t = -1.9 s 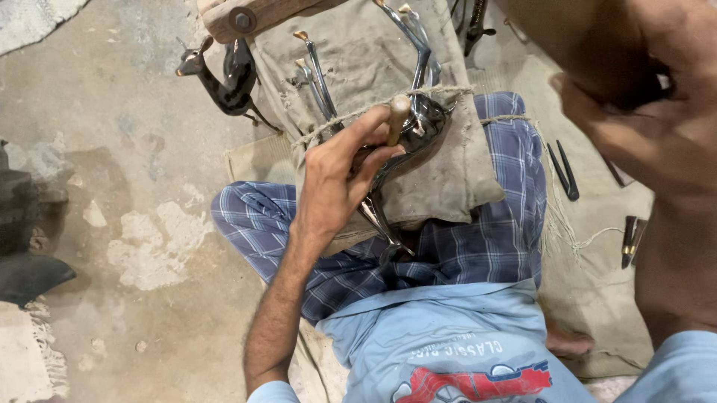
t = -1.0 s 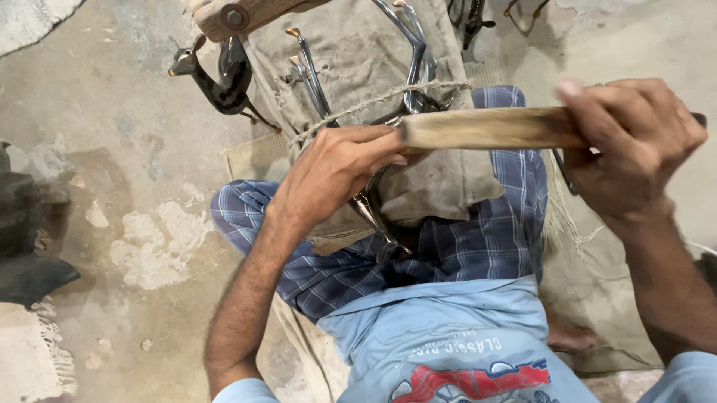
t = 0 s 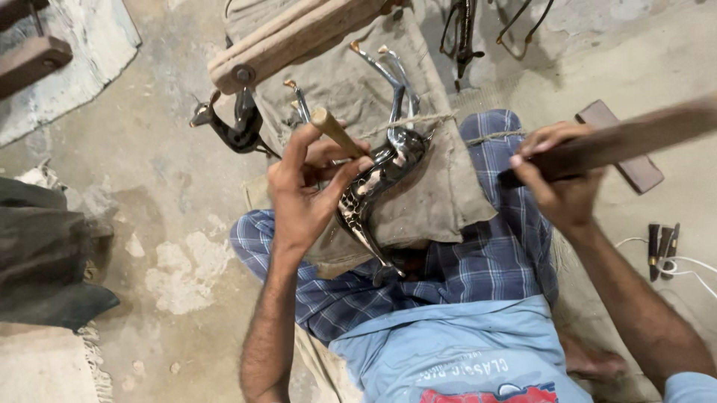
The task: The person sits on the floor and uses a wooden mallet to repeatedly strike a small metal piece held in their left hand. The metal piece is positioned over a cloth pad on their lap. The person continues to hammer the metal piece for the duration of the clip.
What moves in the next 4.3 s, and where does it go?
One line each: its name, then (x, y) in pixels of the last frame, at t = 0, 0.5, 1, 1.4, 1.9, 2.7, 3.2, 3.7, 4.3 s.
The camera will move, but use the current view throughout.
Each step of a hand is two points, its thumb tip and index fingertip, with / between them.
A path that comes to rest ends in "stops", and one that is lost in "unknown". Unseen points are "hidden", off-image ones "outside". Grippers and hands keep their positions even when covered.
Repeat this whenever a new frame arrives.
flat wooden mallet stick: (627, 139) (504, 76) (514, 106) (536, 53) (563, 16) (476, 58) (516, 101) (527, 100) (569, 88)
small wooden-handled chisel: (345, 138) (389, 129) (396, 130) (404, 127) (366, 121) (371, 123) (417, 137) (401, 120) (422, 133)
left hand: (362, 162)/(335, 126) (386, 157)/(384, 109) (388, 160)/(394, 117) (392, 159)/(400, 114) (380, 146)/(356, 106) (384, 144)/(361, 110) (385, 157)/(419, 123) (393, 148)/(402, 104) (393, 151)/(417, 117)
right hand: (518, 157)/(542, 144) (504, 140)/(530, 89) (530, 118)/(515, 75) (573, 84)/(548, 50) (554, 50)/(516, 7) (553, 53)/(486, 5) (552, 91)/(544, 62) (541, 103)/(517, 74) (577, 71)/(574, 46)

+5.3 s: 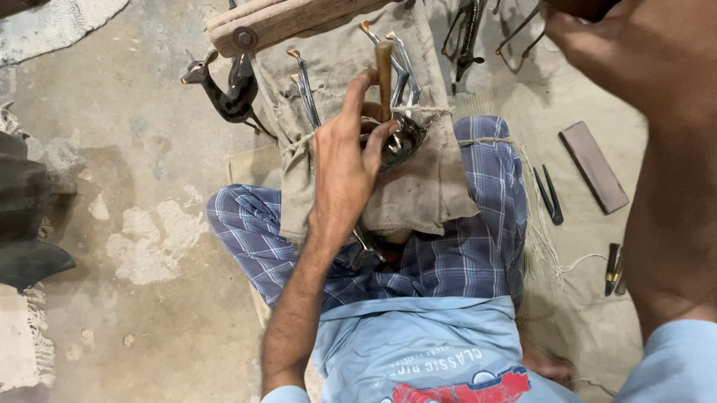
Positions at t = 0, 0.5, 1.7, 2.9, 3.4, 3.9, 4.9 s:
flat wooden mallet stick: (583, 7) outside (396, 45) (337, 37) hidden hidden (516, 67)
small wooden-handled chisel: (385, 87) (378, 94) (349, 118) (347, 119) (342, 118) (360, 110) (405, 116)
left hand: (390, 121)/(374, 70) (383, 122)/(370, 82) (380, 127)/(335, 106) (377, 128)/(319, 101) (374, 128)/(330, 106) (385, 127)/(355, 97) (402, 141)/(402, 95)
right hand: (557, 24)/(566, 11) (577, 21)/(579, 1) (484, 38)/(456, 3) (479, 30)/(499, 23) unknown

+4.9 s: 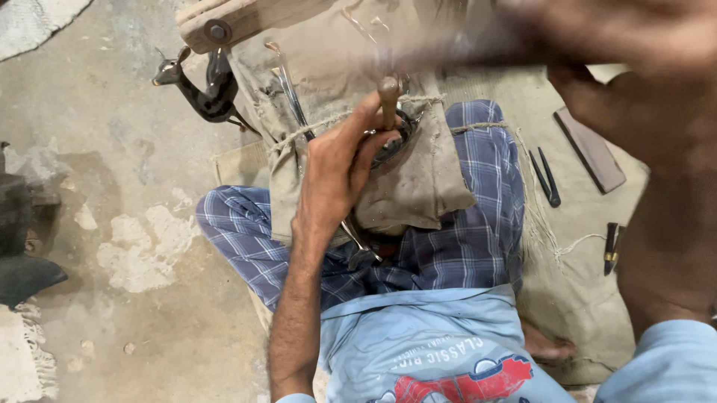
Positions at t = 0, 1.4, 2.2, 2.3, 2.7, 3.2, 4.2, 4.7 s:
flat wooden mallet stick: (499, 47) (560, 123) (521, 75) (521, 53) (587, 51) (541, 51) (407, 102) (464, 78)
small wooden-handled chisel: (389, 107) (417, 140) (402, 110) (402, 110) (404, 106) (404, 111) (368, 130) (350, 139)
left hand: (388, 134)/(383, 86) (386, 151)/(408, 127) (394, 142)/(394, 87) (393, 143)/(394, 87) (391, 138)/(392, 88) (390, 145)/(390, 98) (374, 154)/(343, 136) (376, 146)/(344, 131)
right hand: (557, 62)/(550, 21) (571, 61)/(549, 57) (557, 90)/(515, 50) (560, 92)/(528, 49) (575, 91)/(553, 50) (573, 79)/(554, 41) (555, 75)/(480, 48) (573, 56)/(512, 26)

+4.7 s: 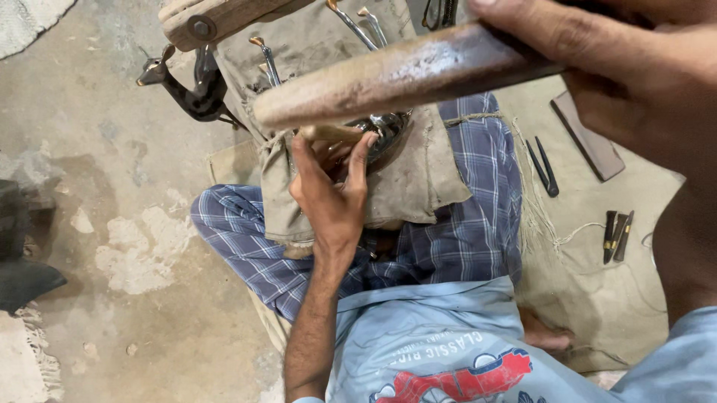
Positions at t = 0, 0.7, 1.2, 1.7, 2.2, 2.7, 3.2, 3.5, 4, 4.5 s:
flat wooden mallet stick: (448, 65) (314, 61) (328, 71) (375, 48) (462, 44) (538, 76) (537, 116) (571, 138) (543, 141) (547, 94)
small wooden-handled chisel: (338, 134) (335, 136) (345, 134) (349, 126) (381, 120) (408, 128) (437, 136) (446, 142) (457, 137) (429, 122)
left hand: (365, 139)/(331, 126) (368, 139)/(326, 120) (372, 139)/(335, 119) (369, 137)/(344, 110) (383, 144)/(372, 108) (396, 151)/(400, 114) (397, 155)/(425, 124) (390, 151)/(452, 121) (407, 146)/(460, 113) (400, 146)/(431, 101)
right hand: (563, 35)/(494, 6) (472, 51)/(420, 18) (482, 55)/(424, 17) (522, 46)/(485, 9) (572, 66)/(521, 37) (587, 108)/(620, 57) (565, 114)/(572, 92) (551, 133)/(564, 107) (522, 168)/(547, 131) (487, 175)/(503, 168)

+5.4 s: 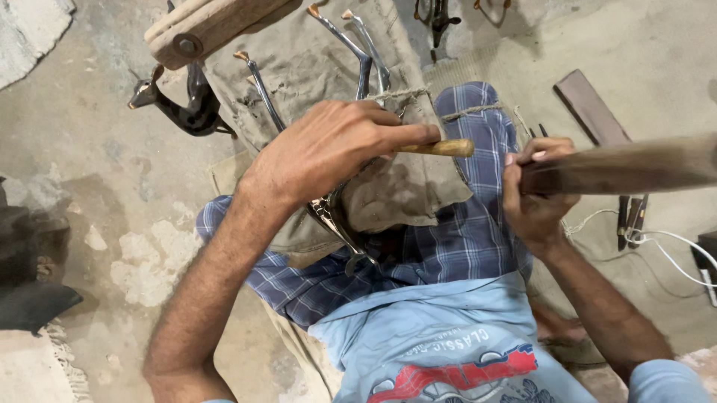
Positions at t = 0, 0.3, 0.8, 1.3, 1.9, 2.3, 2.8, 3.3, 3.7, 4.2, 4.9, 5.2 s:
flat wooden mallet stick: (627, 168) (498, 129) (480, 71) (584, 16) (460, 23) outside (446, 43) (503, 63) (594, 35) (584, 73) (587, 122) (552, 84)
small wooden-handled chisel: (431, 148) (428, 142) (411, 104) (379, 85) (351, 93) (348, 101) (338, 116) (395, 100) (409, 108) (430, 122) (392, 72) (422, 103)
left hand: (389, 153)/(436, 130) (385, 148)/(432, 121) (378, 144)/(406, 86) (365, 124)/(366, 68) (356, 130)/(336, 80) (356, 132)/(329, 84) (359, 136)/(323, 101) (383, 136)/(382, 83) (390, 142)/(400, 93) (391, 148)/(430, 100) (392, 117)/(387, 51) (406, 127)/(427, 84)
right hand: (508, 151)/(525, 142) (496, 145)/(512, 129) (510, 121)/(510, 91) (537, 56)/outside (541, 19)/outside (564, 25)/outside (551, 29)/outside (522, 83)/(520, 31) (547, 99)/(557, 58) (529, 135)/(540, 118) (473, 175)/(485, 172) (510, 169)/(535, 145)

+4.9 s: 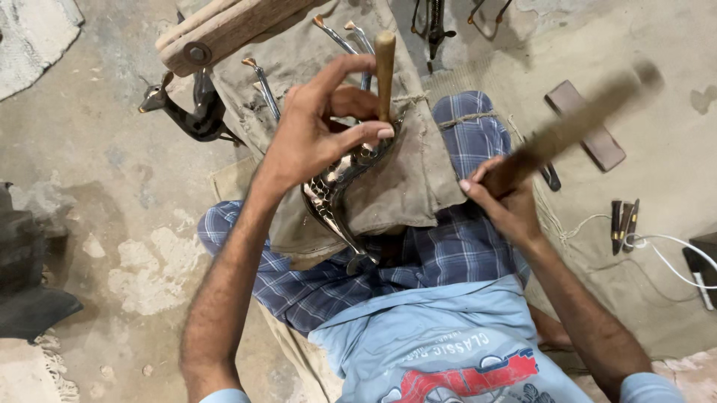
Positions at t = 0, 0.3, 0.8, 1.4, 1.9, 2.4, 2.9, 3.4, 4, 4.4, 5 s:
flat wooden mallet stick: (571, 129) (537, 93) (545, 127) (627, 190) (635, 109) (648, 69) (631, 44) (490, 28) (440, 31) (464, 20) (494, 86)
small wooden-handled chisel: (384, 84) (414, 113) (440, 144) (446, 158) (429, 133) (388, 107) (390, 110) (356, 107) (354, 106) (372, 103) (397, 130)
left hand: (385, 126)/(379, 64) (399, 136)/(417, 94) (397, 151)/(443, 128) (390, 150)/(447, 139) (393, 147)/(423, 113) (380, 138)/(379, 91) (380, 137)/(379, 94) (376, 126)/(347, 91) (378, 126)/(346, 93) (380, 131)/(363, 88) (390, 144)/(390, 118)
right hand: (465, 181)/(476, 178) (500, 174)/(524, 151) (514, 162)/(536, 149) (517, 159)/(528, 150) (530, 148)/(560, 129) (586, 114)/(627, 81) (602, 74)/(569, 24) (586, 64)/(557, 21) (548, 32)/(520, 2) (555, 58)/(545, 30) (566, 75)/(558, 56)

